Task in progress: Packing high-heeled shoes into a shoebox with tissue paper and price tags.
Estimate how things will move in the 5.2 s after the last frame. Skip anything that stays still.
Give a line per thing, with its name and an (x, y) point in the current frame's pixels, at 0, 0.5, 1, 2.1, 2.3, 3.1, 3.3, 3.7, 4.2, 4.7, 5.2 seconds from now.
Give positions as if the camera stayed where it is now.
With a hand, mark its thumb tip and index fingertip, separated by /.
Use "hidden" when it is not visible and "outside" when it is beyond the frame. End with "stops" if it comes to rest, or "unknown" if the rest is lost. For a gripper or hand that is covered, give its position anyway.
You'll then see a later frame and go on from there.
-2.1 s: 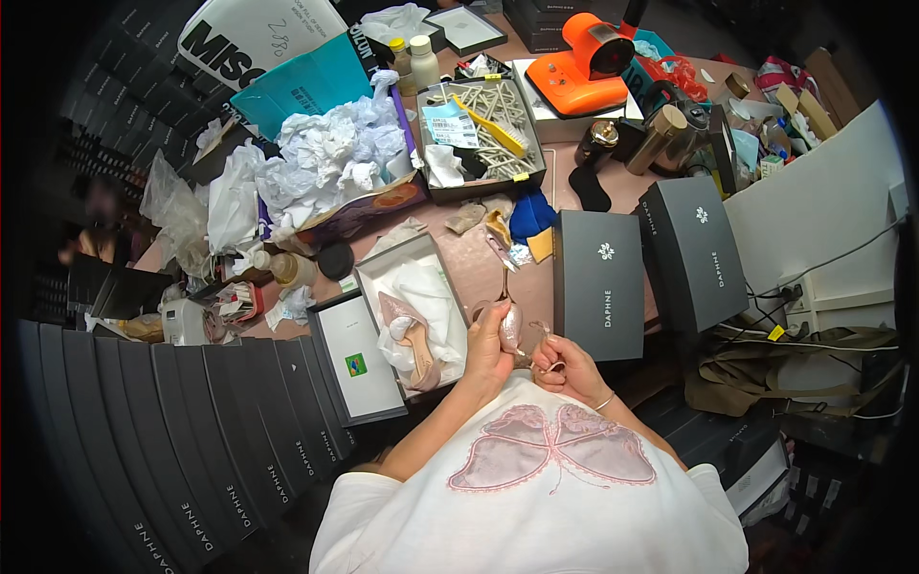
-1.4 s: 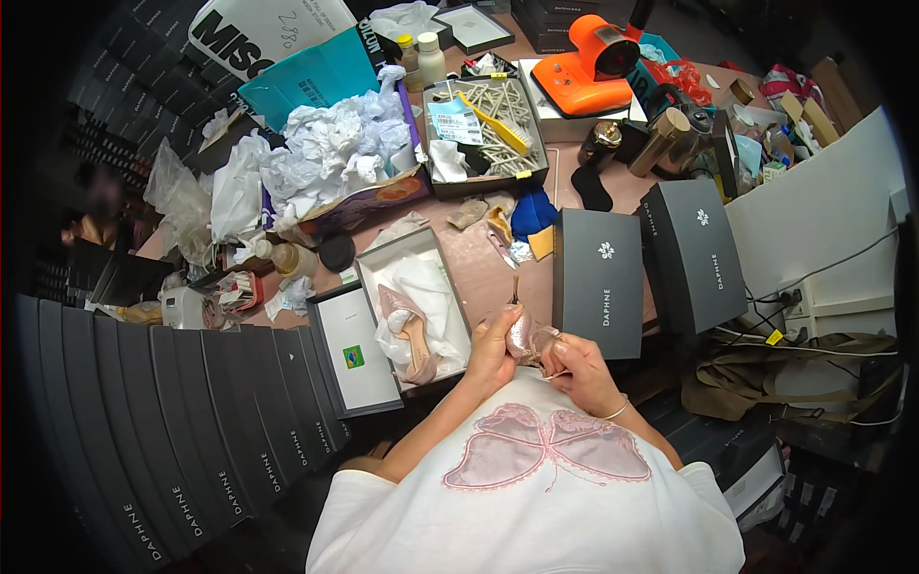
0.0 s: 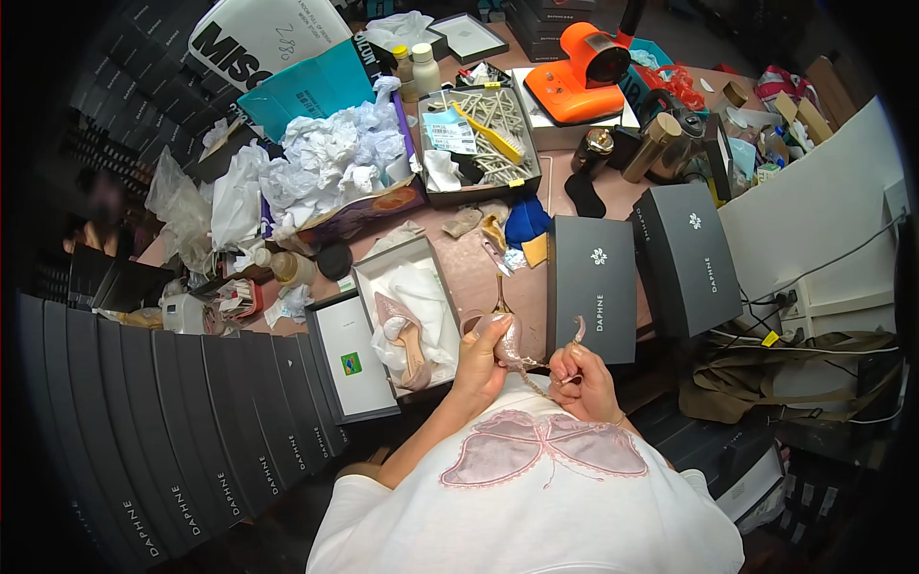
pink glitter high-heeled shoe: (504, 337) (504, 340) (506, 336) (502, 330) (505, 335) (471, 317) stops
thin pink ankle strap: (561, 360) (552, 365) (545, 350) (520, 361) (532, 339) (515, 292) stops
small thread snips: (497, 258) (497, 258) (497, 258) (497, 258) (497, 258) (490, 252) (488, 239) (496, 247) (500, 304) (474, 309) (479, 316)
left hand: (504, 318)/(503, 317) (508, 321)/(508, 318) (506, 314)/(508, 314) (509, 316)/(511, 322) (510, 344)/(513, 355) (472, 335)/(473, 325) (471, 330)/(476, 329) (461, 334)/(475, 333) (469, 339)/(481, 333) stops
right hand: (573, 347)/(571, 369) (563, 384)/(556, 403) (527, 372)/(535, 358) (518, 368)/(519, 366) (527, 357)/(525, 354) (506, 259)/(503, 250) (490, 254)/(486, 242) (517, 244)/(521, 240) (509, 317)/(501, 306) (495, 325)/(489, 309) (496, 333)/(494, 316)

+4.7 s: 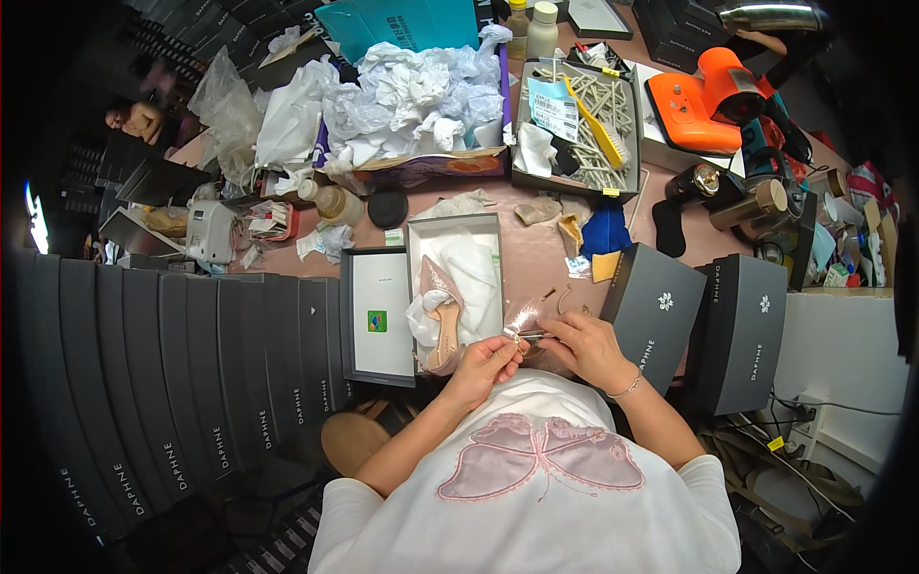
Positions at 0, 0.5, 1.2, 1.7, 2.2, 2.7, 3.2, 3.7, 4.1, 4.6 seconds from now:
pink glitter high-heeled shoe: (526, 321) (526, 321) (529, 323) (527, 321) (531, 320) (535, 319) (543, 329) (529, 334) (545, 344) (544, 314)
small thread snips: (536, 334) (537, 339) (558, 338) (548, 347) (548, 350) (556, 352) (563, 364) (540, 327) (577, 291) (586, 300)
left hand: (513, 344)/(526, 347) (516, 345)/(527, 352) (519, 350)/(529, 359) (522, 352)/(526, 356) (524, 353)/(525, 355) (533, 351)/(534, 353) (537, 359)/(535, 356) (527, 356)/(528, 365) (529, 380)/(536, 384) (525, 358)/(529, 360)
right hand: (546, 344)/(545, 326) (542, 350)/(546, 332) (540, 350)/(544, 332) (553, 361)/(555, 338) (544, 363)/(549, 345) (545, 362)/(554, 346) (549, 367)/(554, 359) (539, 343)/(537, 305) (570, 304)/(576, 282) (565, 308)/(578, 294)

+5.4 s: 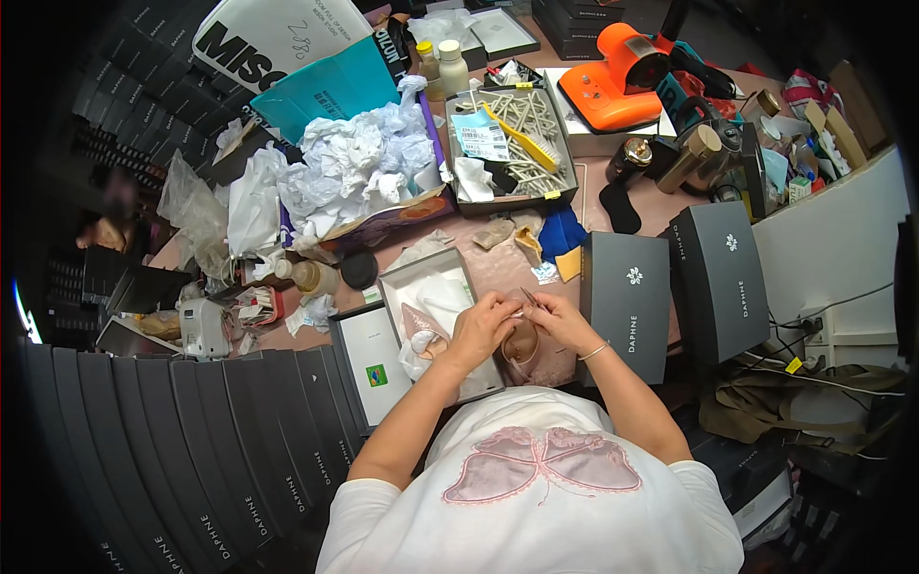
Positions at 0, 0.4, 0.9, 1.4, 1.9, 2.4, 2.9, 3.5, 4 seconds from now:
pink glitter high-heeled shoe: (521, 339) (519, 335) (487, 364) (519, 400) (523, 408) (526, 409) (527, 409) (527, 407) (487, 338)
small thread snips: (530, 298) (535, 279) (565, 280) (561, 354) (561, 352) (559, 364) (557, 362) (561, 391) (538, 303)
left hand: (518, 321)/(517, 305) (509, 294)/(514, 290) (529, 286)/(528, 276) (514, 318)/(532, 325) (528, 331)/(544, 343) (538, 336)/(550, 344) (538, 336)/(551, 346) (536, 334)/(549, 347) (480, 290)/(485, 282)
right hand: (527, 309)/(526, 314) (526, 296)/(526, 301) (546, 299)/(541, 304) (565, 367)/(566, 340) (565, 369)/(567, 343) (564, 378)/(567, 348) (563, 374)/(570, 355) (568, 397)/(571, 377) (543, 313)/(540, 301)

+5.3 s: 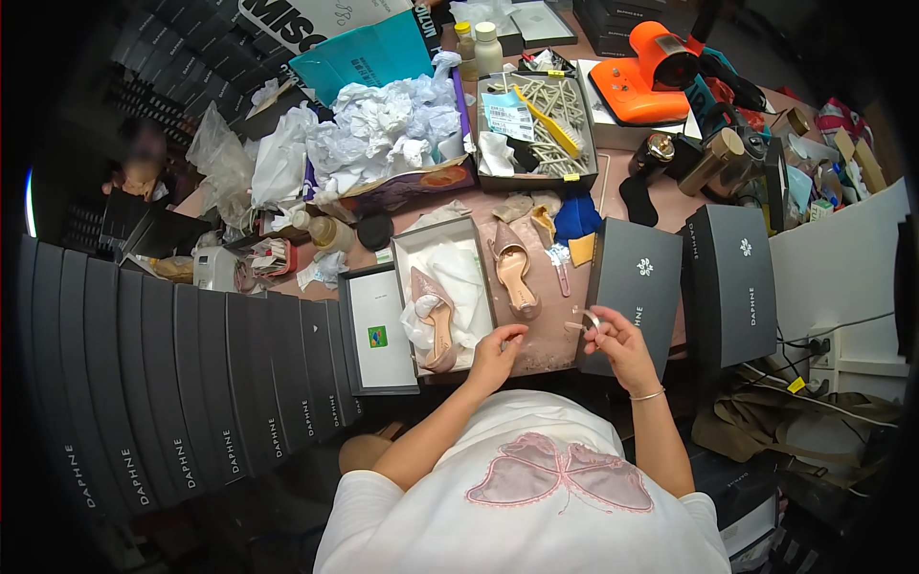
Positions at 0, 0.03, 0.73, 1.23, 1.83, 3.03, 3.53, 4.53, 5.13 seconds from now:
thin pink ankle strap: (586, 321) (587, 327) (570, 344) (443, 345) (445, 373) (440, 356) stops
left hand: (518, 337)/(525, 328) (519, 335)/(524, 327) (504, 269)/(500, 262) (431, 346)/(445, 336) (445, 379)/(448, 370) (432, 372)/(434, 368) (430, 368)/(435, 367) (427, 363)/(436, 362) (424, 373)/(424, 366)
right hand: (595, 335)/(591, 311) (594, 338)/(589, 314) (577, 343)/(574, 326) (450, 354)/(453, 346) (443, 364)/(441, 368) (465, 340)/(463, 341) stops

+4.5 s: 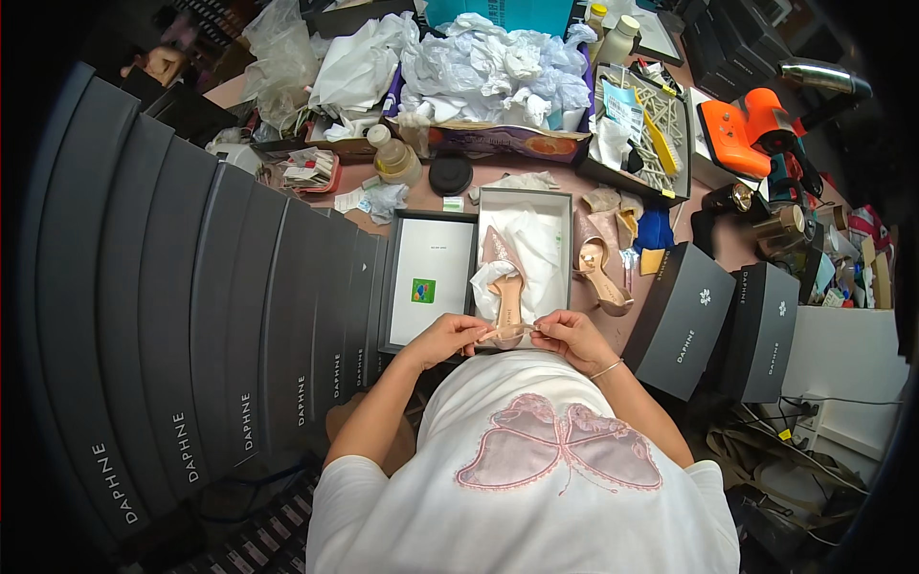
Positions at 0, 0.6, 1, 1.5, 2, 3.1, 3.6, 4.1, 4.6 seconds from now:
pink glitter high-heeled shoe: (505, 287) (505, 287) (505, 287) (505, 287) (510, 287) (512, 285) (513, 284) (512, 285) (520, 312)
thin pink ankle strap: (507, 331) (512, 335) (511, 340) (512, 341) (526, 331) (528, 338) (523, 342) (511, 335) (559, 335)
left hand: (483, 335)/(490, 336) (487, 347)/(487, 340) (482, 347)/(483, 341) (487, 352)/(493, 327) (489, 342)/(487, 342) (466, 370)/(466, 371) (456, 377)/(461, 367) (441, 357)/(445, 354) (457, 332)/(462, 330)
right hand: (543, 323)/(540, 323) (542, 323)/(538, 319) (536, 333)/(531, 321) (544, 332)/(539, 325) (561, 321)/(557, 317) (582, 314)/(580, 310) (583, 315)/(582, 311) (578, 317)/(573, 315) (579, 335)/(576, 329)

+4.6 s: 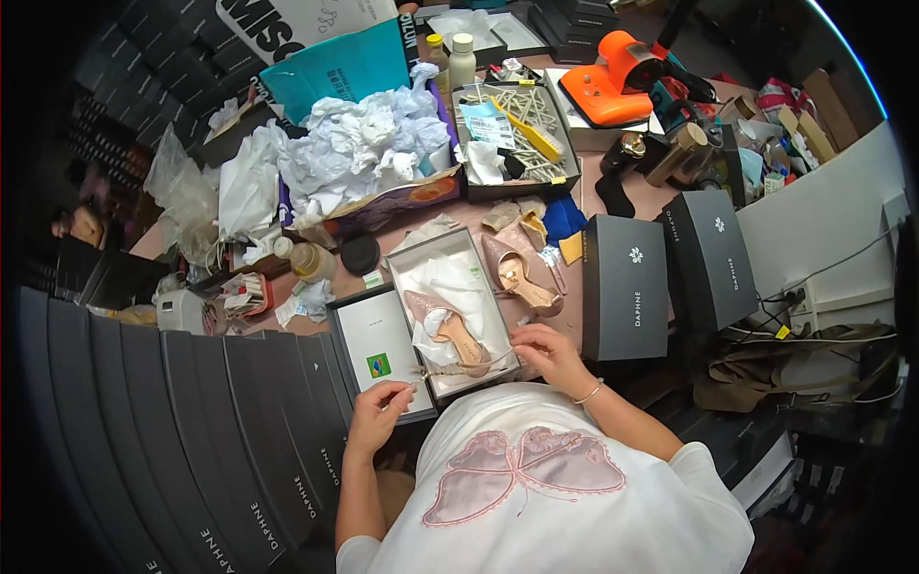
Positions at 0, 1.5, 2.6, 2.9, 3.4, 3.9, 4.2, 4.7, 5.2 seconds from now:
thin pink ankle strap: (503, 356) (667, 318) (684, 261) (663, 273) (693, 258) (632, 287) hidden hidden hidden
dark gray Daphne shoebox lid: (627, 287) (647, 280) (540, 215) (538, 243) (514, 229) (552, 230) (641, 282) (622, 291) (620, 293)
left hand: (411, 392)/(415, 388) (611, 293)/(609, 293) (475, 298)/(486, 297) (488, 309)/(478, 286) (461, 304)/(456, 283) (499, 302)/(494, 276) (619, 335)/(598, 310) (587, 347)/(571, 322) (592, 345)/(575, 320)
right hand: (520, 349)/(516, 344) (692, 310)/(689, 315) (697, 244)/(687, 246) (675, 261)/(666, 260) (717, 241)/(706, 244) (656, 278)/(651, 268) (672, 297)/(672, 283) (651, 315)/(647, 308) (644, 311)/(653, 286)

